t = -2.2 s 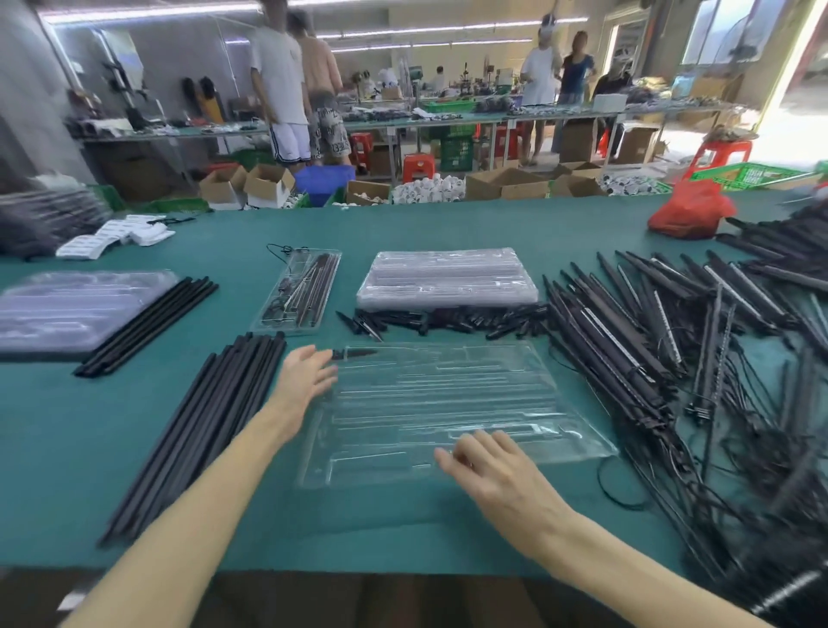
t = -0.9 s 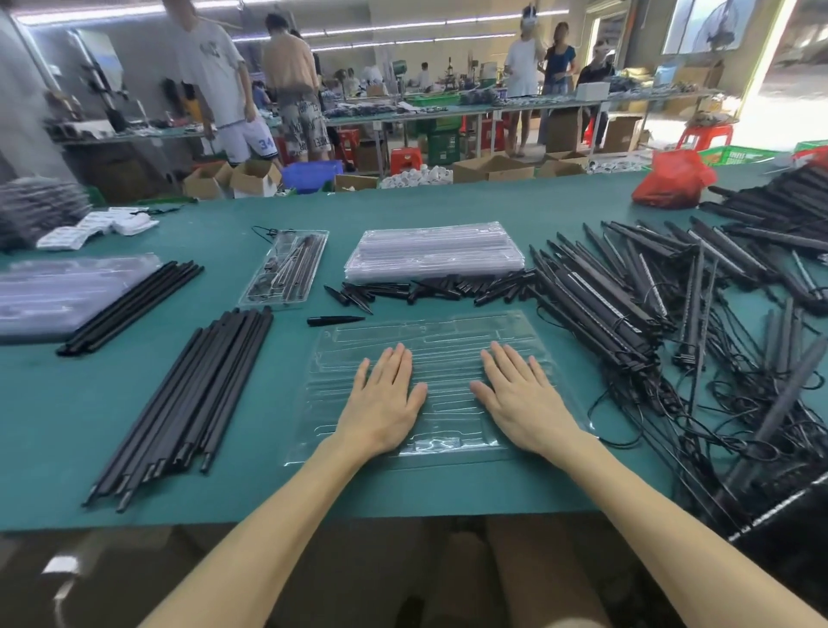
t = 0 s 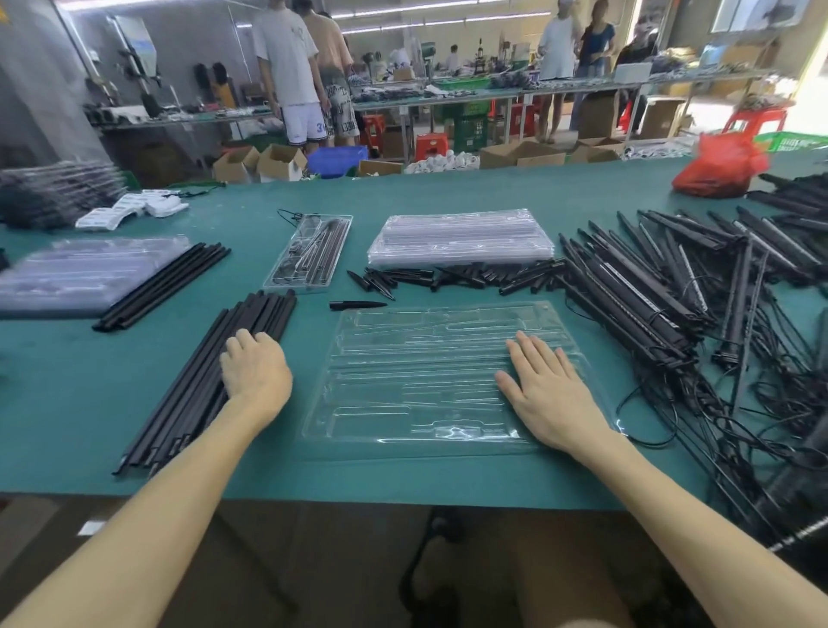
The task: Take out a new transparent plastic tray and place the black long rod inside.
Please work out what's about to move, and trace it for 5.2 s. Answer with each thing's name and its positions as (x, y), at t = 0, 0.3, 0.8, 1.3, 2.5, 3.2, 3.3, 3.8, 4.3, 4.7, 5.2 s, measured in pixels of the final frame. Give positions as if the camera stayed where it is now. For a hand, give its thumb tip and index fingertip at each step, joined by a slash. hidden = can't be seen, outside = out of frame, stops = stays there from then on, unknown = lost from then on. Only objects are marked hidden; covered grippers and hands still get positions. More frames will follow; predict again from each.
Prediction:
long black rod: (261, 369) (263, 374) (328, 286) (417, 258) (435, 337) (445, 368) (445, 368) (440, 369) (451, 368) stops
left hand: (266, 363)/(252, 346) (270, 369)/(260, 355) (332, 278)/(326, 280) (420, 261)/(423, 268) (417, 331)/(435, 350) (440, 361)/(449, 352) (440, 364)/(449, 352) (445, 365)/(449, 361) (439, 366)/(441, 372) (560, 339)/(549, 324) (580, 342)/(563, 328)
right hand: (501, 370)/(514, 333) (500, 371)/(513, 335) (500, 372)/(512, 335) (500, 373)/(512, 336) (549, 355)/(545, 327) (565, 350)/(550, 347) (565, 351)/(550, 348) (551, 355)/(537, 355) (526, 365)/(513, 360) (624, 316)/(615, 316) (748, 318)/(768, 334)

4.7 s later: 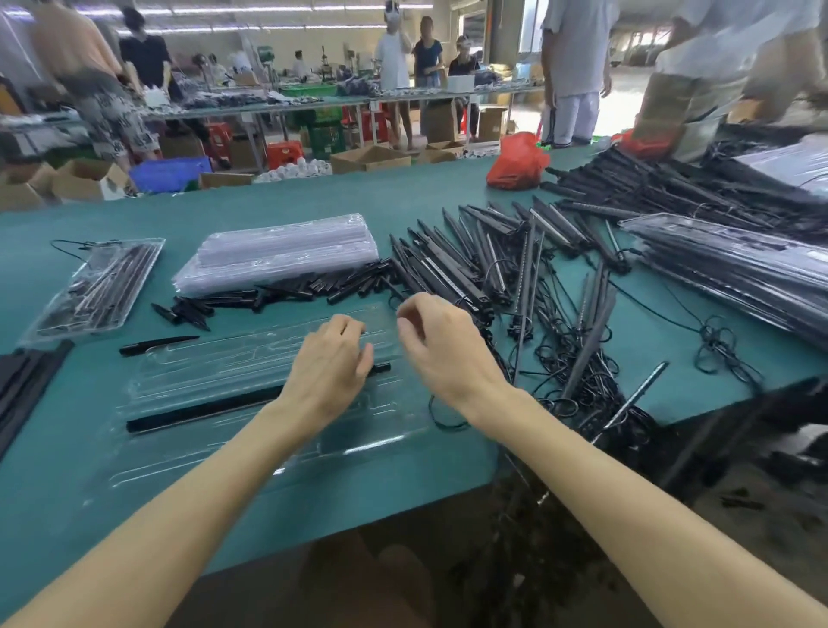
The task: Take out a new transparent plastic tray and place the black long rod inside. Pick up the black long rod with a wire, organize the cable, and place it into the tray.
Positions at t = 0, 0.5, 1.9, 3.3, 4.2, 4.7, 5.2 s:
black wired rod assembly: (493, 220) (493, 220) (493, 220) (497, 226) (499, 219) (481, 175) (394, 271)
black wired rod assembly: (527, 278) (528, 274) (514, 228) (500, 267) stops
left hand: (370, 344)/(362, 331) (395, 342)/(383, 330) (396, 345)/(383, 335) (395, 343)/(383, 329) (394, 345)/(381, 337) (396, 342)/(384, 331) (329, 289)/(360, 299)
right hand: (403, 314)/(400, 315) (527, 294)/(540, 306) (500, 245)/(509, 248) (510, 227)/(505, 227) (525, 208)/(522, 210) (508, 171)/(493, 185) (430, 279)/(416, 294)

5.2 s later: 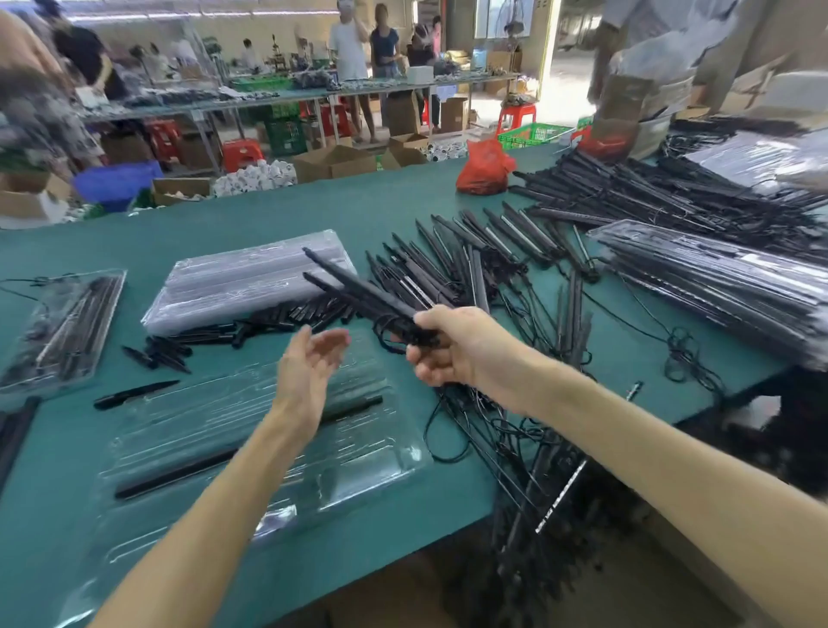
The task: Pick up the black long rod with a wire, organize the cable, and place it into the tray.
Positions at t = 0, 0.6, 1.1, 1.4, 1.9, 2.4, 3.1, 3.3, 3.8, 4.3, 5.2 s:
black wired rod assembly: (375, 300) (292, 316) (291, 309) (277, 305) (325, 314) (447, 317) (488, 307) (490, 293) (487, 267) (324, 207) (250, 300)
black wired rod assembly: (543, 473) (543, 473) (543, 473) (543, 473) (543, 473) (543, 473) (543, 473) (543, 473) (579, 446) (615, 387) (555, 373)
left hand: (313, 329)/(344, 335) (292, 301)/(316, 298) (288, 291)/(318, 288) (288, 286)/(300, 288) (355, 307)/(361, 308) (485, 330)/(480, 335) (538, 332)/(529, 334) (540, 315)/(532, 318) (537, 281)/(535, 283) (387, 202)/(384, 194) (297, 292)/(301, 295)
right hand: (416, 323)/(403, 336) (501, 327)/(503, 315) (519, 298)/(511, 335) (488, 335)/(497, 338) (528, 304)/(532, 297) (491, 299)/(498, 293) (538, 316)/(541, 306) (620, 401)/(620, 411) (550, 452)/(597, 464) (592, 395)/(611, 377) (526, 326)/(555, 349)

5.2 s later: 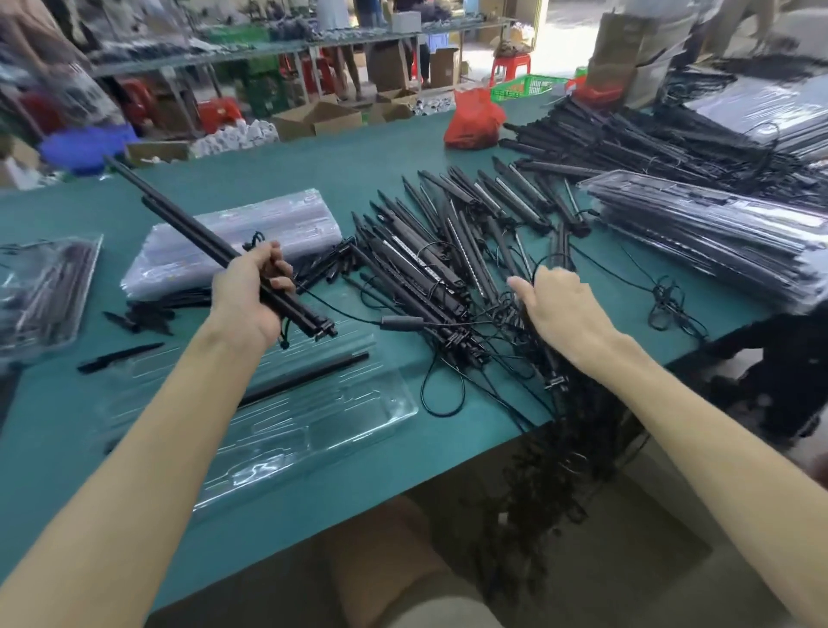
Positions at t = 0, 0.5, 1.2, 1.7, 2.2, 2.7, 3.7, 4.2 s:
black wired rod assembly: (226, 256) (422, 296) (459, 284) (413, 256) (394, 279) (384, 259) (378, 302) (417, 277)
black wired rod assembly: (541, 324) (527, 322) (527, 318) (522, 316) (518, 313) (544, 277) (580, 270) (560, 287)
left hand: (276, 247)/(279, 249) (435, 337)/(418, 329) (451, 300)/(444, 309) (431, 264)/(428, 281) (414, 290)/(406, 301) (415, 246)/(403, 252) (396, 311)/(388, 320) (431, 303)/(423, 301)
right hand: (511, 277)/(541, 300) (519, 289)/(526, 303) (515, 295)/(524, 299) (493, 278)/(521, 311) (498, 314)/(500, 289) (535, 282)/(545, 239) (574, 279)/(581, 258) (563, 289)/(564, 267)

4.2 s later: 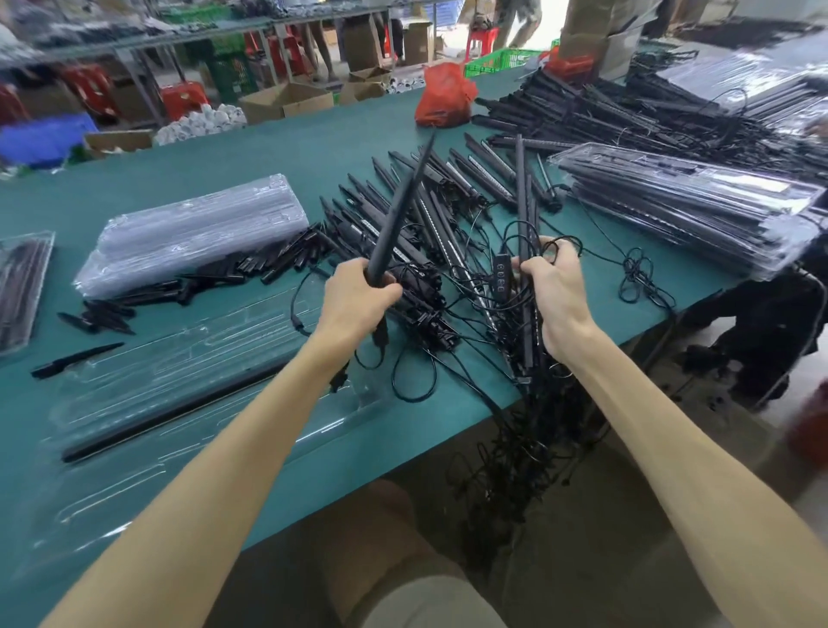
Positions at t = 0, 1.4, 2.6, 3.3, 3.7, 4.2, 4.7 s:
black wired rod assembly: (380, 262) (458, 267) (423, 233) (470, 266) (472, 275) (427, 270) (458, 223)
black wired rod assembly: (528, 265) (526, 274) (523, 298) (527, 296) (529, 292) (529, 292) (536, 286)
left hand: (397, 288)/(389, 287) (492, 291)/(470, 293) (452, 256)/(435, 258) (487, 299)/(456, 269) (481, 320)/(457, 278) (456, 300)/(433, 273) (493, 257)/(468, 230)
right hand: (529, 268)/(531, 244) (486, 288)/(526, 258) (486, 299)/(504, 279) (494, 297)/(511, 280) (504, 289)/(522, 285) (512, 280)/(529, 288) (513, 285)/(530, 282)

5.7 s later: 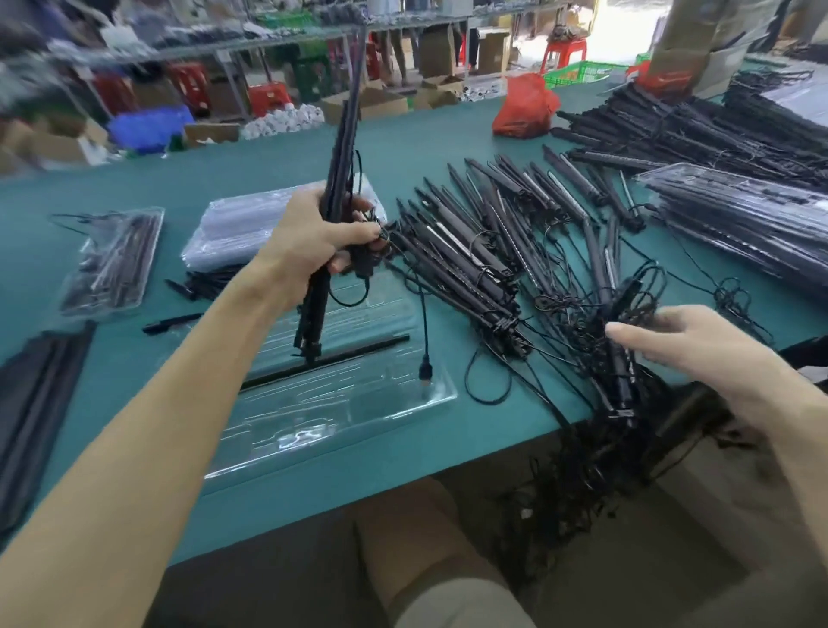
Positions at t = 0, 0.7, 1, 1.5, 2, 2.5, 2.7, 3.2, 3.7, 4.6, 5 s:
black wired rod assembly: (334, 207) (274, 264) (352, 265) (450, 262) (474, 211) (427, 304) (420, 296) (422, 290) (421, 289) (417, 285) (417, 267)
short black plastic spike: hidden hidden hidden hidden (328, 253) (328, 253) (321, 254) (327, 344) (330, 371) (332, 389) (335, 388)
left hand: (378, 234)/(366, 215) (314, 278)/(312, 262) (382, 254)/(383, 247) (394, 254)/(404, 266) (326, 271)/(331, 256) (335, 258)/(334, 261) (333, 264)/(334, 263) (311, 378)/(306, 364) (327, 377)/(314, 368) (328, 390)/(329, 386) (327, 364)/(330, 350)
right hand: (597, 330)/(635, 345) (344, 341)/(367, 313) (351, 266)/(356, 283) (427, 290)/(439, 288) (461, 259)/(466, 245) (425, 325)/(445, 325) (423, 319)/(443, 315) (427, 316)/(448, 312) (428, 315)/(448, 313) (424, 316)/(447, 290) (418, 302)/(443, 274)

